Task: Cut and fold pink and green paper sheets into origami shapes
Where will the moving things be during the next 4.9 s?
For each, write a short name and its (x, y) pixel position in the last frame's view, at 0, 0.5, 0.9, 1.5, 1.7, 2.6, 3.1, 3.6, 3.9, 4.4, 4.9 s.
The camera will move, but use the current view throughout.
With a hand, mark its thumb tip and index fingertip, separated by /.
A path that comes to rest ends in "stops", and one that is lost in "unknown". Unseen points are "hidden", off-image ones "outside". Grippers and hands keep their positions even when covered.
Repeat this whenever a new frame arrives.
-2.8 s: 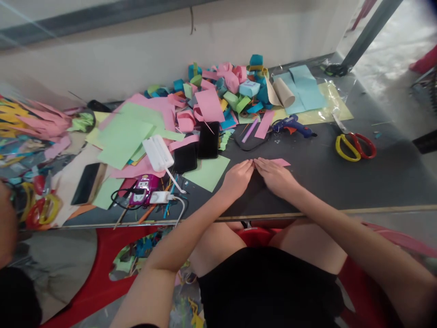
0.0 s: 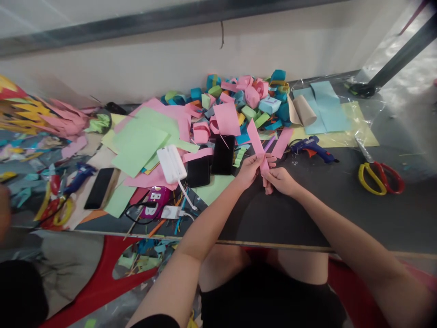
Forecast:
folded pink paper strip: (259, 150) (254, 148) (258, 151) (276, 179) (276, 178) (283, 164) stops
left hand: (266, 153)/(271, 156) (260, 149)/(265, 149) (260, 152)/(267, 161) (277, 183)/(274, 192) (274, 185)/(271, 194) (228, 150)/(222, 149) (232, 151)/(214, 146) (237, 150)/(216, 144) (225, 145)/(214, 139) (210, 160)/(219, 162) (271, 164)/(267, 169)
right hand: (260, 171)/(264, 186) (269, 163)/(273, 180) (270, 168)/(276, 181) (277, 165)/(283, 183) (286, 161)/(287, 181) (279, 160)/(282, 174) (271, 163)/(279, 178) (271, 163)/(280, 177) (272, 163)/(281, 177) (272, 163)/(280, 178) (275, 162)/(280, 176)

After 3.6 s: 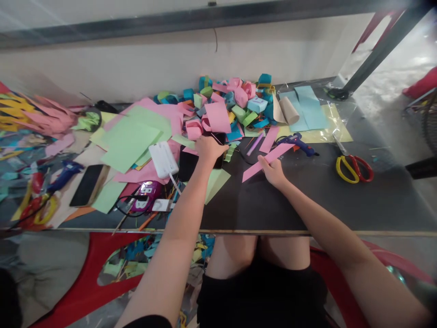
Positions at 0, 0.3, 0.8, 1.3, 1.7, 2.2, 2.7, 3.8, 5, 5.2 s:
folded pink paper strip: (267, 159) (267, 160) (268, 160) (269, 159) (270, 159) (271, 162) (268, 165) (265, 167) (257, 152) (257, 153)
left hand: (228, 146)/(209, 141) (217, 141)/(207, 136) (202, 155)/(211, 157) (259, 156)/(256, 162) (264, 164)/(257, 174) (265, 168)/(261, 177) (266, 168)/(262, 176) (261, 171)/(257, 178) (218, 145)/(203, 135) (225, 149)/(203, 136)
right hand: (258, 155)/(268, 169) (259, 155)/(268, 169) (259, 155)/(268, 169) (262, 154)/(268, 168) (261, 153)/(265, 166) (263, 154)/(269, 167) (262, 154)/(268, 168) (294, 142)/(284, 161) (259, 153)/(258, 158) (259, 153)/(258, 158)

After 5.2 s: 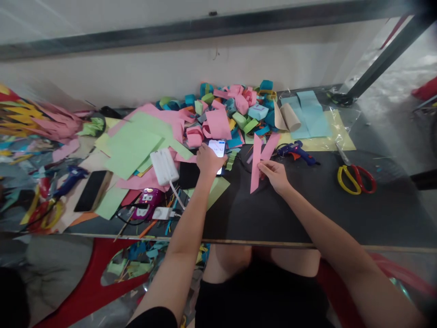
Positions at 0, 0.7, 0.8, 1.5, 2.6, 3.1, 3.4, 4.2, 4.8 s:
folded pink paper strip: (256, 163) (268, 158) (268, 157) (255, 172) (246, 165) (246, 160) (251, 163) (249, 171) (257, 168)
left hand: (225, 156)/(204, 143) (224, 151)/(210, 143) (224, 151)/(210, 143) (259, 157)/(260, 160) (249, 159)/(252, 161) (251, 166)/(250, 166) (251, 169)/(250, 173) (252, 166)/(256, 177) (256, 172)/(258, 167)
right hand: (258, 164)/(257, 168) (270, 164)/(268, 165) (269, 167)/(266, 169) (253, 176)/(254, 181) (249, 176)/(245, 180) (253, 170)/(249, 179) (254, 168)/(259, 175) (251, 171)/(254, 169) (255, 167)/(263, 172)

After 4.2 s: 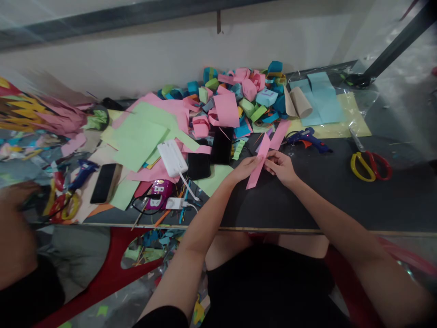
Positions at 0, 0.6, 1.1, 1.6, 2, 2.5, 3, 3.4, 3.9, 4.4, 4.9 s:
folded pink paper strip: (259, 160) (268, 157) (266, 155) (265, 152) (271, 163) (266, 170) (265, 164) (266, 165) (268, 168) (263, 162) (269, 171)
left hand: (263, 155)/(266, 167) (267, 161)/(268, 156) (264, 154)/(265, 158) (262, 154)/(262, 147) (266, 163)/(266, 160) (266, 172)/(257, 169) (258, 173)/(261, 158) (250, 169)/(253, 161) (253, 164)/(258, 164) (257, 169)/(257, 166) (258, 178)/(263, 174)
right hand: (263, 160)/(265, 158) (266, 156)/(273, 161) (267, 156)/(274, 159) (268, 152)/(271, 155) (294, 171)/(303, 171) (269, 179)/(267, 169) (270, 173)/(268, 159) (273, 175)/(269, 169) (277, 169)/(276, 168) (271, 169)/(266, 161) (261, 187)/(260, 163)

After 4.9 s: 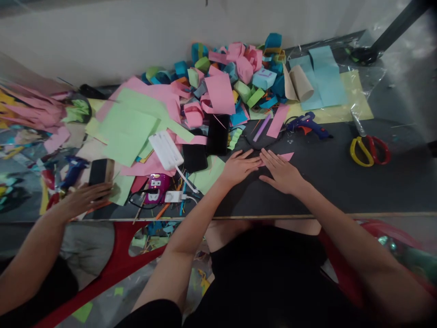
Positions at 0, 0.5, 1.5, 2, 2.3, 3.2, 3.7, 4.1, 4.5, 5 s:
folded pink paper strip: (268, 160) (265, 159) (262, 165) (261, 165) (259, 163) (263, 159) (263, 160) (264, 158) (263, 159) (263, 162)
left hand: (257, 167)/(262, 163) (249, 165)/(251, 158) (258, 171)/(262, 170) (256, 167)/(259, 167) (253, 167)/(257, 166) (253, 162)/(257, 163) (253, 162)/(257, 162) (250, 159)/(256, 160) (255, 168)/(259, 165) (260, 171)/(258, 167)
right hand: (259, 176)/(259, 152) (278, 168)/(279, 152) (271, 170)/(268, 167) (270, 165)/(266, 169) (269, 164)/(266, 165) (269, 164)/(264, 167) (268, 163)/(265, 165) (276, 158)/(273, 162) (270, 167)/(269, 168) (267, 168)/(270, 170)

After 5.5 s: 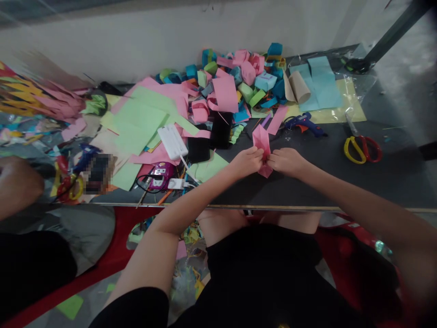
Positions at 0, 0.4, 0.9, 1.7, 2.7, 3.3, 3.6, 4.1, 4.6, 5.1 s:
folded pink paper strip: (263, 151) (267, 152) (269, 158) (264, 153) (266, 156) (266, 158) (266, 151) (265, 144) stops
left hand: (261, 160)/(258, 163) (261, 164)/(263, 163) (263, 175)/(262, 174) (244, 164)/(254, 155) (257, 167)/(259, 160) (265, 170)/(260, 161) (264, 168)/(258, 165) (261, 157)/(258, 159) (255, 155)/(260, 147) (259, 156)/(261, 156)
right hand: (269, 160)/(270, 166) (272, 163)/(271, 168) (275, 170)/(270, 170) (273, 165)/(266, 158) (269, 166)/(266, 159) (271, 167)/(266, 157) (273, 161)/(268, 154) (273, 159)/(267, 152) (266, 156)/(262, 141) (265, 156)/(265, 145)

